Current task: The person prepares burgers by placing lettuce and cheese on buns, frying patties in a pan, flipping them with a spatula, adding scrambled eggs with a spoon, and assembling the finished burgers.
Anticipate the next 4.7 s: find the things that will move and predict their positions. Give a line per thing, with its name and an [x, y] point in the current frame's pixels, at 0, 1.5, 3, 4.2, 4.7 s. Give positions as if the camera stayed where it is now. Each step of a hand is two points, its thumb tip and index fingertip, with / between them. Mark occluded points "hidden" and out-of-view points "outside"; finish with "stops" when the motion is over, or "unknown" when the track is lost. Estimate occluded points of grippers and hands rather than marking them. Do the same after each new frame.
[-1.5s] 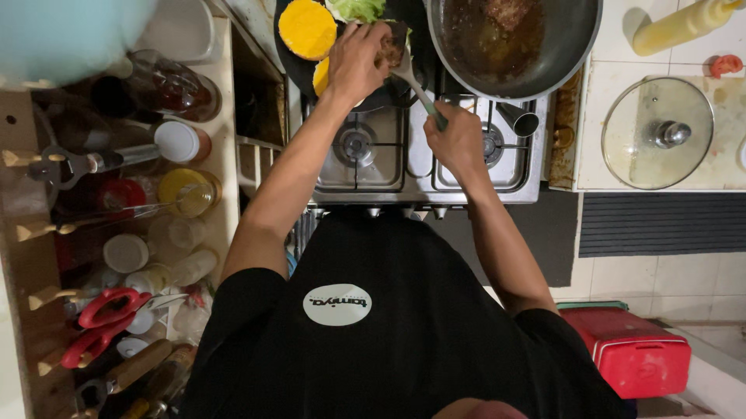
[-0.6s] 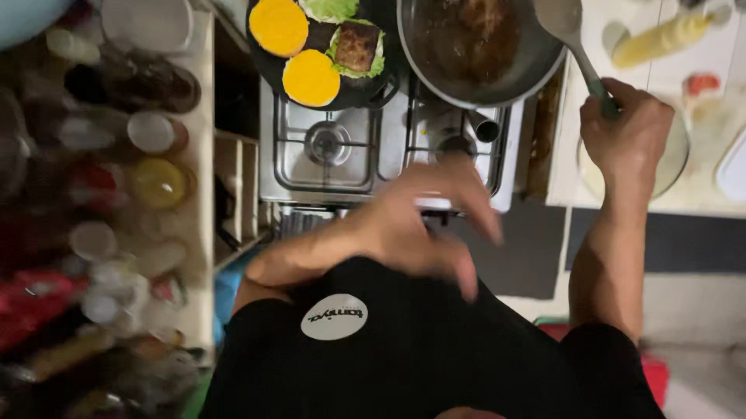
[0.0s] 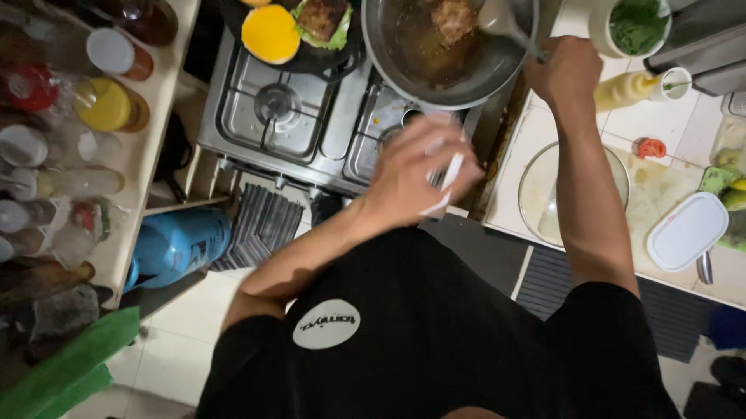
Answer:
spatula with green handle: [515, 33] [417, 35] [416, 28] outside outside
browned burger patty: [455, 20] [389, 9] [389, 8] outside outside
left hand: [472, 176]/[469, 168] [416, 126]/[424, 106] [411, 126]/[425, 106] [241, 9]/outside outside
right hand: [535, 60]/[540, 44] [441, 63]/[438, 40] [436, 50]/[443, 39] [332, 23]/[343, 8] [319, 28]/[334, 16]

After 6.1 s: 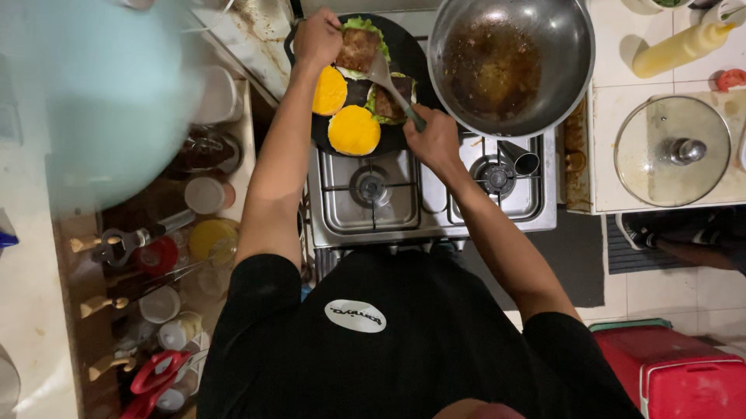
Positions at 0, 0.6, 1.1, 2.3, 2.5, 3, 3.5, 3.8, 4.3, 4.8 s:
spatula with green handle: [394, 91] [418, 85] [528, 105] outside stops
browned burger patty: [357, 49] [359, 50] [375, 48] hidden hidden hidden hidden hidden hidden hidden
yellow squeeze bottle: [678, 49] [678, 49] [678, 49] [678, 49] [681, 40] outside [638, 338] [552, 317] [570, 356] [557, 307]
squeeze bottle nozzle cap: [716, 33] [716, 33] [716, 33] [716, 33] [713, 25] outside outside [592, 325] [667, 416] outside
left hand: [331, 31]/[334, 26] [342, 62]/[341, 36] [394, 83]/[393, 72] [701, 298]/[744, 280] [687, 304]/[713, 288] [705, 263]/[665, 221] [556, 281]/[587, 286] [505, 311]/[538, 307] [493, 339]/[505, 315] [507, 292]/[527, 286]
right hand: [409, 121]/[413, 106] [433, 126]/[437, 108] [533, 164]/[548, 139] [677, 68]/[727, 32] [656, 37]/outside outside [662, 380]/[644, 346] [627, 335]/[623, 300] [607, 362]/[594, 323] [652, 375]/[628, 372]

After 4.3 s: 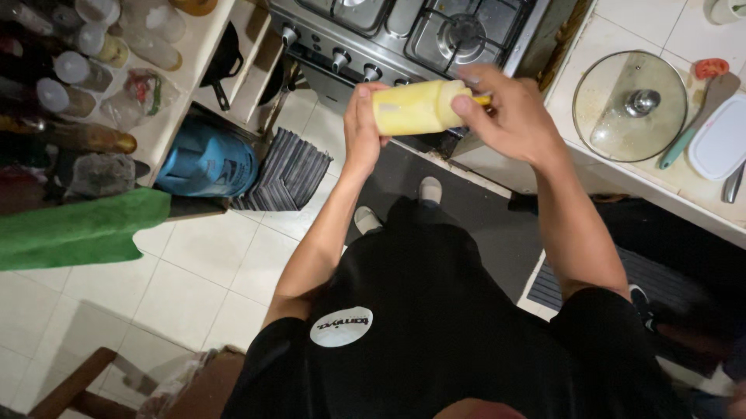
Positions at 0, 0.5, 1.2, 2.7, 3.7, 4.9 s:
yellow squeeze bottle: [420, 108] [439, 109] [490, 100] [411, 109] [415, 140] [608, 57]
squeeze bottle nozzle cap: [464, 102] [482, 101] [543, 90] [512, 75] [450, 130] [674, 35]
left hand: [362, 88]/[388, 92] [402, 74]/[424, 87] [455, 69]/[472, 89] [370, 72]/[403, 75] [373, 116]/[398, 125] [553, 52]/[559, 55]
right hand: [447, 111]/[455, 71] [481, 141]/[457, 91] [535, 138]/[497, 125] [480, 133]/[481, 66] [436, 148]/[447, 121] [653, 42]/[645, 48]

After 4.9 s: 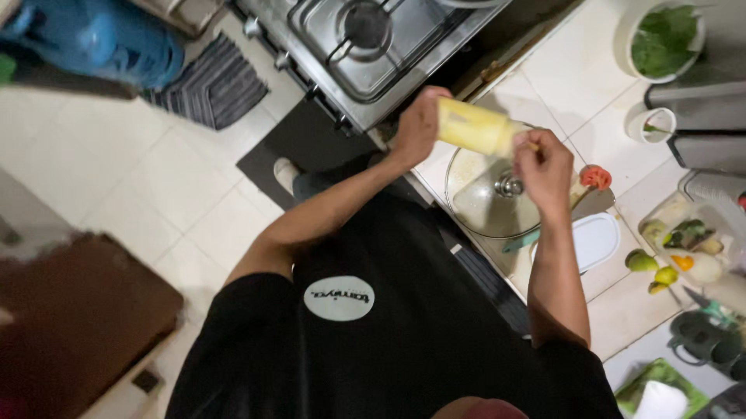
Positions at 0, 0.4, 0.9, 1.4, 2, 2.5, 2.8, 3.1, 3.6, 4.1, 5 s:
yellow squeeze bottle: [478, 128] [511, 116] [605, 83] [600, 74] stops
squeeze bottle nozzle cap: [519, 141] [558, 116] [645, 79] [643, 73] stops
steel frying pan: outside outside outside outside outside outside outside [460, 3] outside outside outside
left hand: [431, 95]/[447, 100] [484, 125]/[482, 99] [465, 132]/[474, 115] [294, 75]/[294, 64] outside [189, 11]/[195, 5] [194, 27]/[199, 23] [195, 33]/[199, 26] [238, 46]/[243, 39] [271, 83]/[274, 77] outside
right hand: [520, 134]/[516, 135] [551, 116]/[549, 103] [603, 85]/[642, 68] outside outside [464, 60]/[484, 44] unknown

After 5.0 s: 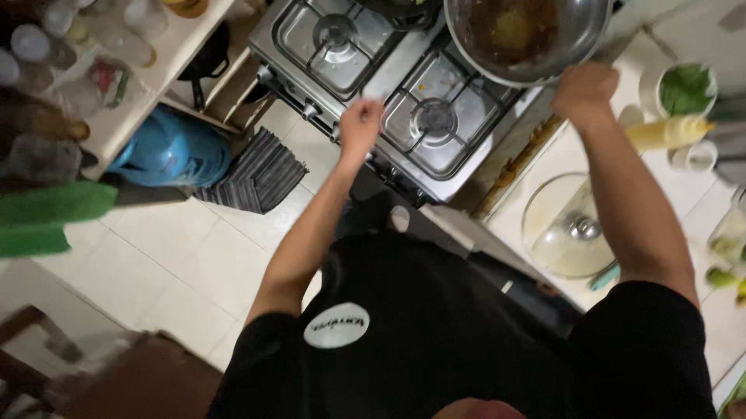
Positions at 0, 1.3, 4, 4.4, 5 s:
steel frying pan: [527, 23] [576, 18] hidden hidden [348, 5]
black griddle with burger buns: [402, 9] [399, 11] [453, 92] [459, 93] [415, 132]
left hand: [380, 101]/[381, 107] [403, 43]/[400, 52] [392, 168]/[390, 168] [410, 171]/[414, 173] [300, 194]/[305, 188]
right hand: [563, 98]/[571, 88] [653, 105]/[667, 91] unknown

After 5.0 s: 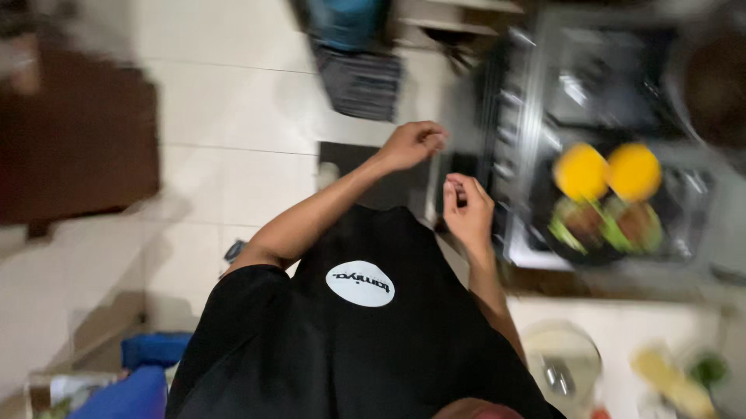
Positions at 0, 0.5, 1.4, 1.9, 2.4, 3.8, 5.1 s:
plastic container of yellow food: hidden hidden hidden outside outside [330, 112] [543, 212]
metal spoon: hidden hidden hidden outside outside [266, 109] [536, 248]
left hand: [441, 136]/[444, 137] [159, 42]/[174, 41] outside outside outside [285, 66]/[338, 46] [494, 196]/[519, 156]
right hand: [450, 183]/[451, 176] [216, 66]/[213, 58] outside outside outside [250, 129]/[264, 129] [547, 286]/[539, 267]

